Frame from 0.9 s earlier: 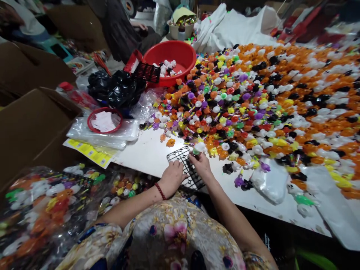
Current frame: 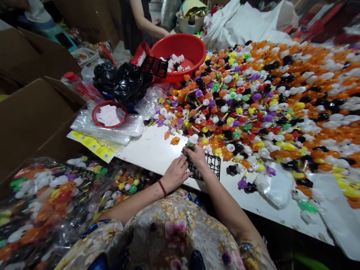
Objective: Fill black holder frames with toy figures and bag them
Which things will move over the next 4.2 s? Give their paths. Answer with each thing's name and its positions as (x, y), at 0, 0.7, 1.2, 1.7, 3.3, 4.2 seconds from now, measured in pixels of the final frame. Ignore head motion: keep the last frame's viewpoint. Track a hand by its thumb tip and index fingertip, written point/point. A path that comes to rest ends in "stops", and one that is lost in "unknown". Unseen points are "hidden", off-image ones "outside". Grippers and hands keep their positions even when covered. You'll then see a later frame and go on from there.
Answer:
black plastic holder frame: (204, 165) (213, 166) (232, 176) stops
left hand: (191, 173)/(190, 165) (191, 171)/(193, 162) (188, 167)/(192, 158) (187, 166)/(189, 160) (190, 171)/(192, 160) (229, 177)/(239, 176)
right hand: (183, 147)/(184, 147) (207, 147)/(205, 142) (294, 161)/(290, 161) (284, 168)/(282, 171) unknown

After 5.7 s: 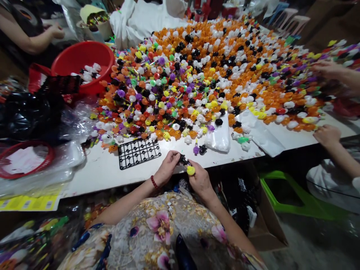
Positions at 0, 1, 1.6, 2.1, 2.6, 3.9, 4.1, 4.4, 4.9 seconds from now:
yellow toy figure: (191, 170) (205, 153) (210, 153) (204, 155) (195, 163) hidden hidden hidden hidden
black toy figure: (183, 160) (176, 146) stops
black toy figure: (202, 150) (202, 150) (197, 152) (193, 153) (190, 159) hidden hidden hidden hidden
purple toy figure: (196, 150) (196, 150) (193, 146) (191, 143) (192, 146) (190, 146) (198, 147) (198, 147) (195, 149)
left hand: (182, 154)/(179, 156) (190, 150)/(193, 147) (203, 149)/(202, 151) (197, 145)/(195, 148) (196, 148)/(191, 156) (183, 143)/(190, 140) (189, 141)/(191, 142) (189, 145)/(190, 143) (195, 136)/(193, 147)
right hand: (189, 169)/(183, 160) (203, 151)/(204, 143) (204, 151)/(202, 148) (203, 159)/(201, 150) (197, 167)/(192, 159) (194, 149)/(190, 147) (199, 151)/(197, 143) (199, 151)/(198, 143) (199, 154)/(196, 146)

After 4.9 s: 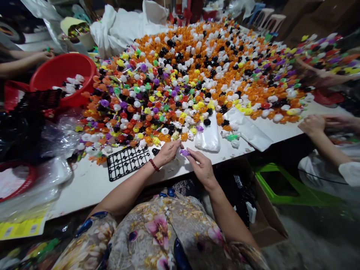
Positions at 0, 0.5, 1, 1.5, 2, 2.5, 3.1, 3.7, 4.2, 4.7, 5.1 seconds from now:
purple toy figure: (184, 152) (186, 160) hidden hidden hidden hidden hidden hidden hidden hidden hidden
white toy figure: hidden hidden hidden (167, 143) (156, 143) (153, 143) (148, 145) (143, 146) (151, 149) (157, 153) hidden
left hand: (182, 140)/(183, 150) (185, 149)/(182, 158) (181, 144)/(178, 146) (168, 136)/(167, 141) (155, 136)/(154, 141) (150, 134)/(154, 142) (144, 135)/(149, 145) (135, 134)/(145, 145) (146, 140)/(151, 150) (150, 148)/(156, 156) (158, 140)/(158, 139)
right hand: (188, 157)/(184, 149) (183, 163)/(181, 163) (197, 144)/(196, 138) (177, 144)/(172, 140) (179, 131)/(174, 129) (184, 141)/(180, 137) (177, 137)/(171, 138) (157, 133)/(153, 133) (160, 151)/(156, 151) (166, 153)/(161, 152) (174, 131)/(169, 128)

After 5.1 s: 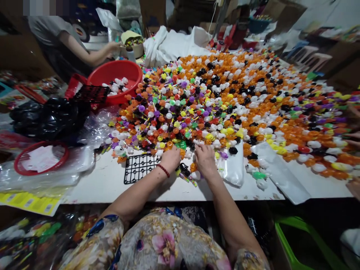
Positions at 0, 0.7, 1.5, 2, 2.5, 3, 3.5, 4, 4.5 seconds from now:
green toy figure: hidden (187, 152) (215, 157) (202, 160) (198, 159) (190, 174) hidden hidden hidden
black toy figure: hidden hidden hidden hidden hidden hidden hidden (176, 150) (181, 164)
left hand: (179, 155)/(178, 154) (171, 152)/(174, 151) (186, 164)/(196, 158) (191, 140)/(192, 135) (195, 157)/(195, 156) (192, 164)/(189, 170) (187, 154)/(192, 149) (177, 148)/(175, 148) (187, 170)/(186, 157)
right hand: (197, 151)/(192, 146) (189, 155)/(184, 149) (212, 161)/(213, 153) (206, 165)/(201, 157) (203, 164)/(198, 157) (194, 175)/(187, 173) (211, 154)/(207, 147) (179, 144)/(177, 144) (196, 163)/(190, 160)

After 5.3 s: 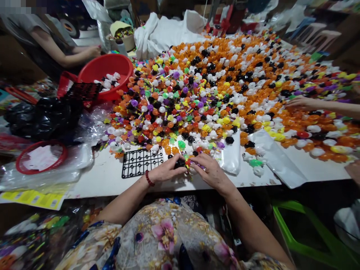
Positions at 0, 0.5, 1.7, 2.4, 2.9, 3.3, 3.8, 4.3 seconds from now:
green toy figure: (182, 145) (182, 145) (179, 136) (177, 149) (176, 151) (181, 157) (184, 162) hidden
red toy figure: hidden hidden hidden hidden (190, 141) (187, 155) hidden hidden
left hand: (187, 169)/(187, 163) (183, 154)/(182, 163) (183, 137)/(182, 137) (180, 141)/(178, 146) (177, 141)/(178, 149) (182, 145)/(182, 154) (185, 150)/(184, 158) (186, 132)/(190, 126)
right hand: (191, 163)/(185, 160) (187, 166)/(183, 167) (194, 138)/(191, 136) (197, 119)/(194, 120) (192, 137)/(193, 138) (188, 152)/(192, 154) (187, 158)/(189, 159) (194, 133)/(189, 128)

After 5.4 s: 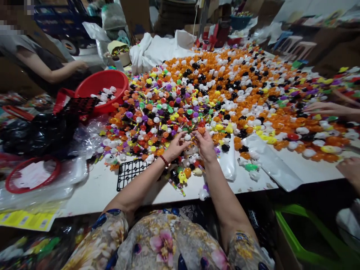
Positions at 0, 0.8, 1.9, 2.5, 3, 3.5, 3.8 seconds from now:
left hand: (192, 142)/(189, 135) (184, 139)/(186, 139) (183, 156)/(183, 163) (175, 146)/(180, 144) (181, 141)/(182, 136) (185, 157)/(186, 155) (186, 157)/(183, 161)
right hand: (195, 132)/(198, 131) (203, 152)/(204, 144) (189, 169)/(184, 163) (200, 151)/(198, 145) (193, 149)/(188, 144) (192, 160)/(186, 154) (188, 166)/(183, 162)

